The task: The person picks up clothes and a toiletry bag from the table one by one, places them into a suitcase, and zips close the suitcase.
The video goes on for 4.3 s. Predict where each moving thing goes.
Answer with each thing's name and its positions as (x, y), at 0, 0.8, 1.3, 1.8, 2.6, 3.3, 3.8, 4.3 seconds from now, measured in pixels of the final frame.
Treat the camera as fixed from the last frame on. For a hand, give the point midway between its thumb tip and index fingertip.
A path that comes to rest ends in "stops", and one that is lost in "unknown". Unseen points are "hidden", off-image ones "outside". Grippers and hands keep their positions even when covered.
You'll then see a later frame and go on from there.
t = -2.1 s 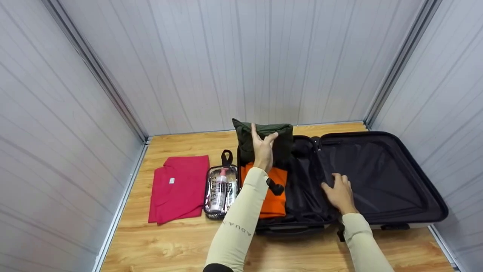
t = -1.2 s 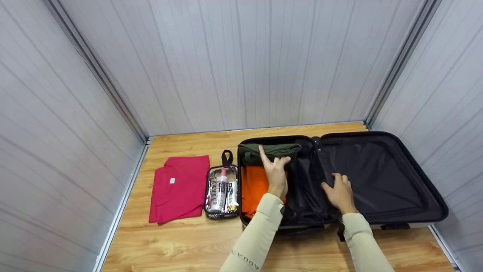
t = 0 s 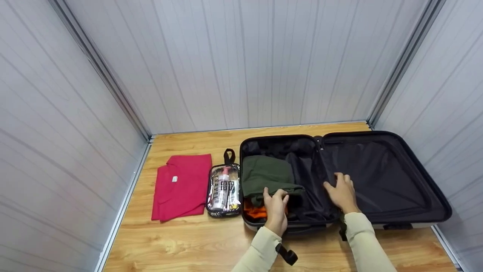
left hand: (273, 188) (276, 196) (291, 190) (288, 207) (289, 208) (266, 184) (228, 173) (211, 177)

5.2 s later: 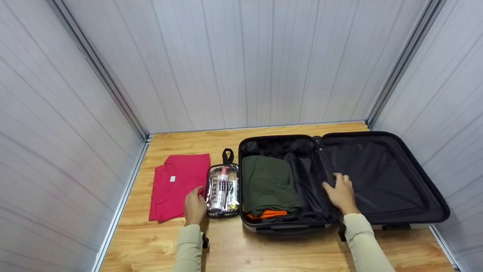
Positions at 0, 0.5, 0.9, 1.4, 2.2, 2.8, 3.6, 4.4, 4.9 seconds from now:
left hand: (199, 190) (201, 193) (202, 194) (197, 193) (197, 194) (193, 194) (197, 195) (190, 191) (187, 194)

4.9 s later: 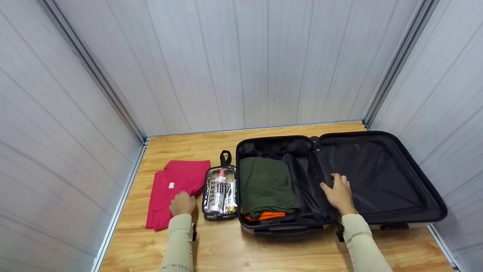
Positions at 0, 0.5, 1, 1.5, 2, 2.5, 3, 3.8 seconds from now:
left hand: (185, 196) (186, 196) (185, 194) (181, 194) (181, 193) (179, 186) (177, 183) (177, 179)

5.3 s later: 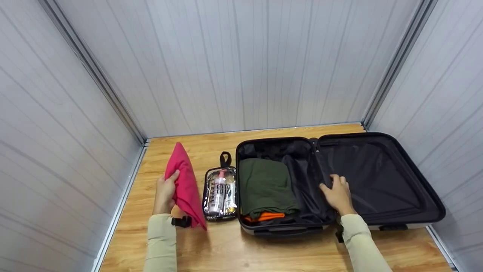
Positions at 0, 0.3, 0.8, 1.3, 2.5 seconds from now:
pink folded shirt: (185, 186) (185, 185) (184, 183) (185, 181) (188, 175)
left hand: (177, 171) (177, 168) (175, 165) (173, 162) (172, 155)

